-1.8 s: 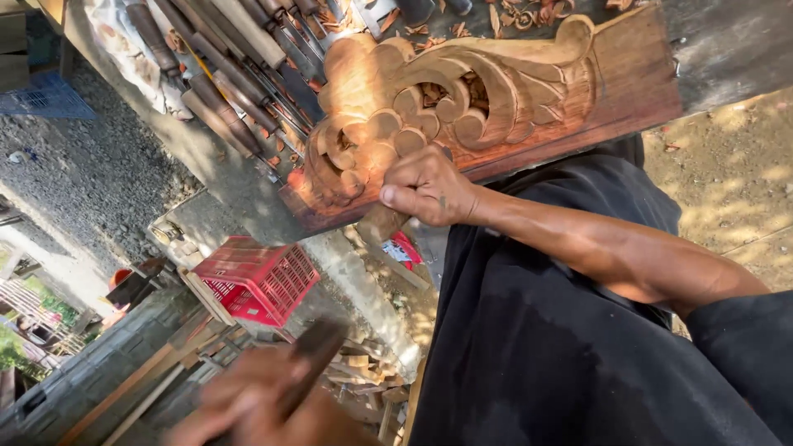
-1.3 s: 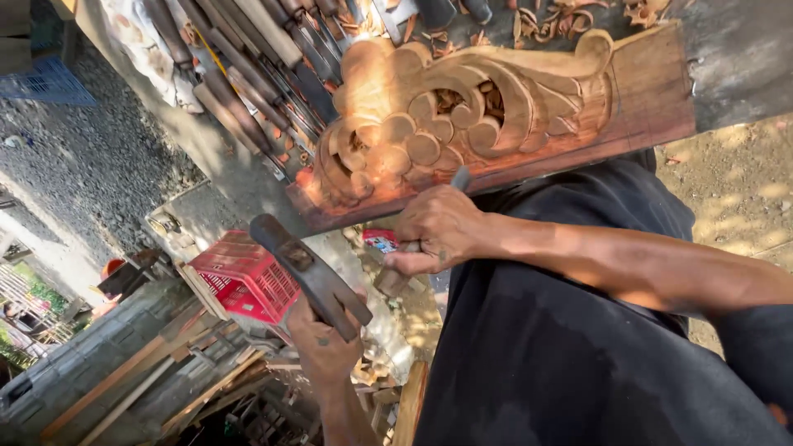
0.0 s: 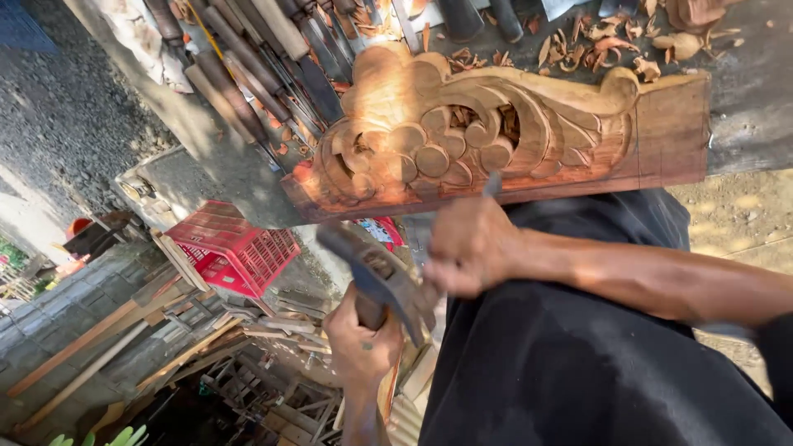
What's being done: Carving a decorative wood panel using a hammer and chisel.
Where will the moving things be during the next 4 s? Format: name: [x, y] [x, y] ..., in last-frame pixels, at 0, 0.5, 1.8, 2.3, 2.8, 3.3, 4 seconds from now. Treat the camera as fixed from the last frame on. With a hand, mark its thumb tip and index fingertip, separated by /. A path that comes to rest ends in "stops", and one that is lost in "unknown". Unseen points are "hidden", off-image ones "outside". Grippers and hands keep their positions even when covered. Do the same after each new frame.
claw hammer: [375, 279] [342, 303] [290, 346] [182, 409] [368, 291] [317, 211] [328, 214]
narrow chisel with a thick wooden handle: [449, 258] [404, 267] [382, 268] [386, 255] [388, 248] outside [506, 264]
left hand: [394, 298]/[384, 288] [375, 327]/[358, 317] [350, 333]/[331, 342] [313, 373]/[276, 366] [385, 297]/[373, 291] [332, 239]/[320, 240] [336, 239]/[321, 242]
right hand: [426, 252]/[448, 249] [392, 253]/[425, 246] [376, 253]/[406, 249] [382, 230]/[413, 229] [387, 218]/[416, 222] outside/[749, 264] [438, 297]/[473, 230]

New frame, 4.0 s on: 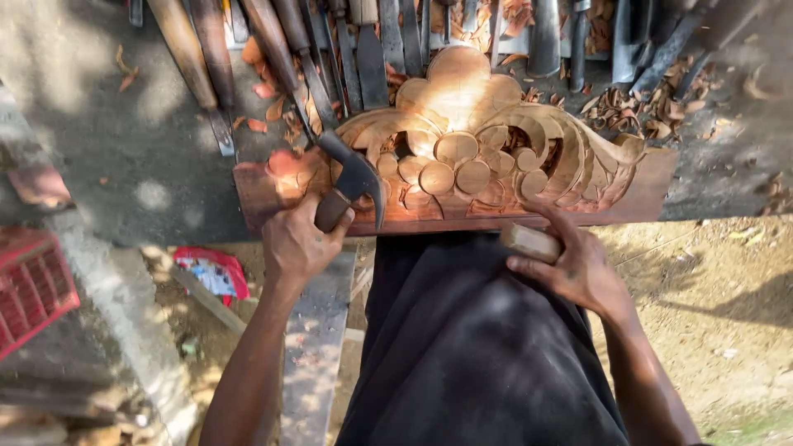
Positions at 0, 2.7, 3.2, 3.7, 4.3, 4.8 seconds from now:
claw hammer: [352, 177] [345, 165] [345, 165] [345, 165] [372, 148] [371, 175]
narrow chisel with a thick wooden handle: [535, 244] hidden hidden outside stops
left hand: [351, 209]/[322, 213] outside outside outside [431, 175]/[373, 141] [413, 205]/[379, 164]

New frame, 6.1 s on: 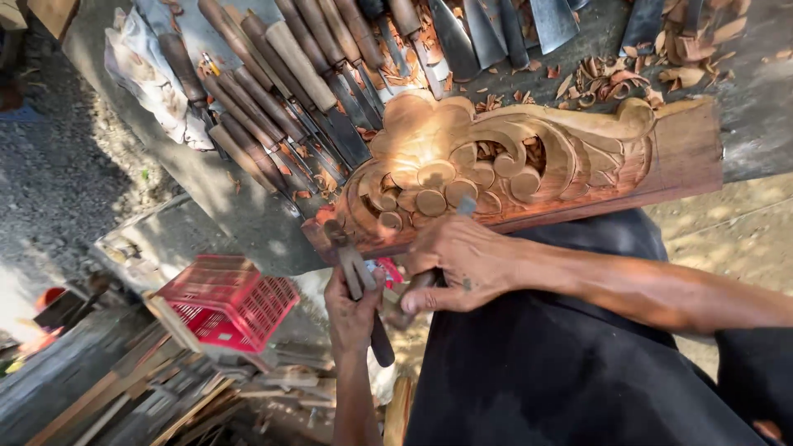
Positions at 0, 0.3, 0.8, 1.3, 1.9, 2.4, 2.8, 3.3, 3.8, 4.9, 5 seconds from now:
claw hammer: [354, 273] [335, 284] [346, 286] [423, 318] [382, 351] [383, 358] [391, 366] [416, 347] [378, 292] [361, 253] [361, 253]
gouge with a brown wooden handle: [428, 275] [442, 259] [452, 258] [462, 255] [463, 262] [463, 259] [468, 256] [469, 258] [457, 218] [441, 306] [445, 301]
left hand: [382, 275]/[373, 267] [373, 277]/[358, 284] [392, 281]/[375, 288] [428, 310]/[414, 312] [416, 300]/[401, 315] [421, 307]/[406, 315] [431, 312]/[416, 322] [442, 301]/[422, 301] [423, 291]/[397, 278] [404, 334]/[409, 252] [444, 366]/[448, 247]
right hand: [410, 302]/[415, 278] [422, 267]/[454, 250] [433, 261]/[466, 249] [444, 260]/[468, 250] [442, 265]/[469, 257] [441, 251]/[471, 245] [445, 249]/[477, 245] [447, 249]/[476, 245] [434, 208]/[451, 227] [435, 321]/[455, 296] [431, 304]/[452, 295]

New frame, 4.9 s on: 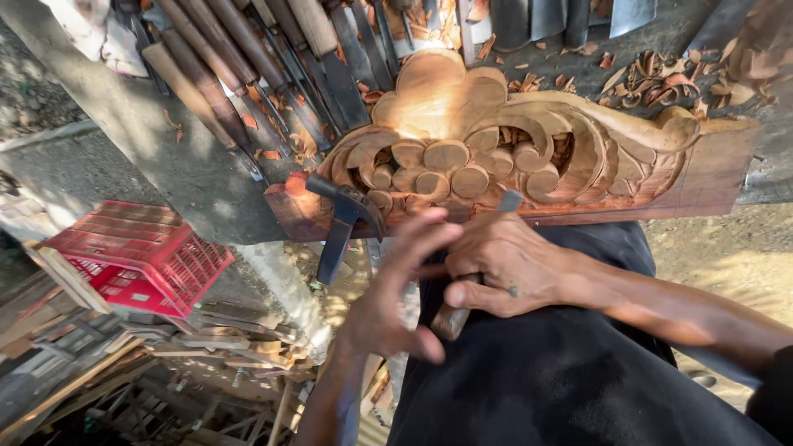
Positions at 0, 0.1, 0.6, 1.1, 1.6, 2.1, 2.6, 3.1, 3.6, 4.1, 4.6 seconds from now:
gouge with a brown wooden handle: [465, 291] [469, 288] [492, 265] [493, 260] [494, 256] [501, 253] [497, 248] [504, 242] [498, 237] [499, 228] [499, 223]
left hand: [430, 325]/[431, 224] [483, 369]/[486, 224] [517, 291]/[518, 207] [516, 288]/[519, 201] [513, 285]/[520, 202] [520, 287]/[530, 198] [528, 274]/[524, 191] [549, 263]/[528, 185] [524, 262]/[524, 177] [519, 261]/[523, 178] [525, 249]/[518, 171]
right hand: [452, 306]/[471, 278] [451, 288]/[469, 277] [484, 255]/[479, 250] [485, 250]/[476, 247] [486, 247]/[476, 243] [493, 244]/[484, 242] [490, 238]/[483, 237] [500, 222]/[486, 230] [493, 218]/[488, 222] [494, 213]/[480, 217] [494, 210]/[484, 213]

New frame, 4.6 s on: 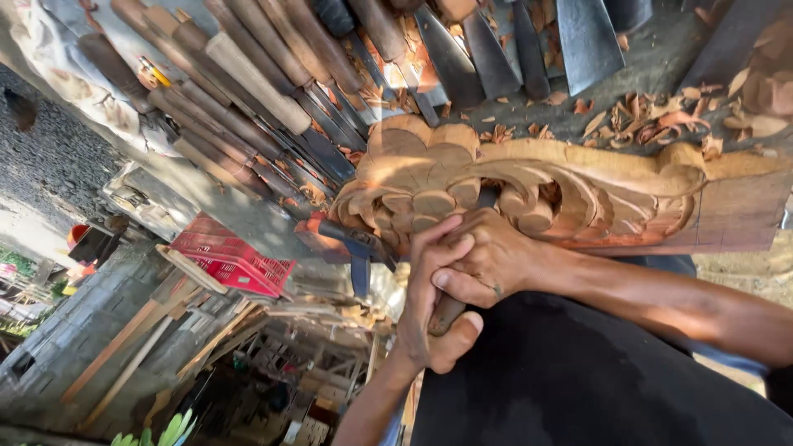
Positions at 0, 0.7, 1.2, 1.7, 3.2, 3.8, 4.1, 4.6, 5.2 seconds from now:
claw hammer: [358, 250] [358, 250] [358, 250] [358, 250] [349, 253] [347, 245] [371, 268] stops
gouge with a brown wooden handle: [456, 291] [446, 307] [452, 277] [445, 301] [476, 292] [470, 298] [474, 406] [502, 400] [509, 369]
left hand: [472, 325]/[465, 246] [463, 341]/[457, 258] [467, 316]/[458, 234] [459, 336]/[455, 255] [333, 334]/[316, 323] [328, 317]/[306, 305] [392, 397]/[372, 343] outside/[463, 355] [515, 408]/[457, 332]
right hand: [445, 282]/[446, 277] [436, 293]/[447, 292] [440, 270]/[450, 274] [435, 287]/[443, 288] [466, 299]/[465, 258] [473, 315]/[455, 270] [457, 418]/[486, 379] [478, 396]/[499, 382] [487, 363]/[514, 345]

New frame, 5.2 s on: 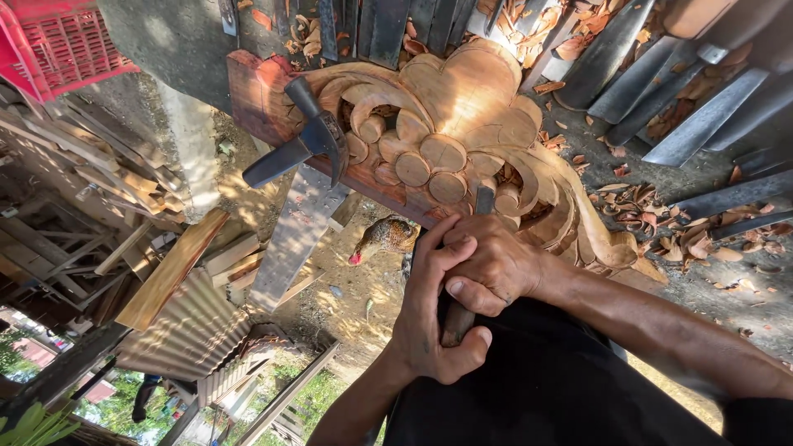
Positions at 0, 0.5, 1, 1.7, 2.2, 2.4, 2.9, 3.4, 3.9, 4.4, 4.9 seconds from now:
gouge with a brown wooden handle: [465, 297] [476, 266] [464, 278] [447, 269] [431, 223] [431, 238] [483, 286] [491, 268] [498, 255] [512, 249] [519, 255]
left hand: [477, 333]/[465, 247] [488, 308]/[476, 224] [477, 315]/[469, 225] [449, 301]/[463, 210] [462, 236]/[453, 180] [433, 285]/[435, 211] [527, 363]/[531, 230] [564, 301]/[542, 209] [566, 271]/[547, 194] [584, 282]/[562, 206] [590, 282]/[580, 206]
right hand: [455, 285]/[472, 279] [468, 257]/[474, 255] [455, 265]/[472, 265] [441, 252]/[448, 257] [417, 214]/[435, 216] [432, 214]/[441, 216] [474, 270]/[483, 261] [484, 251]/[492, 252] [489, 247]/[498, 253] [499, 253]/[504, 261] [516, 247]/[505, 251]

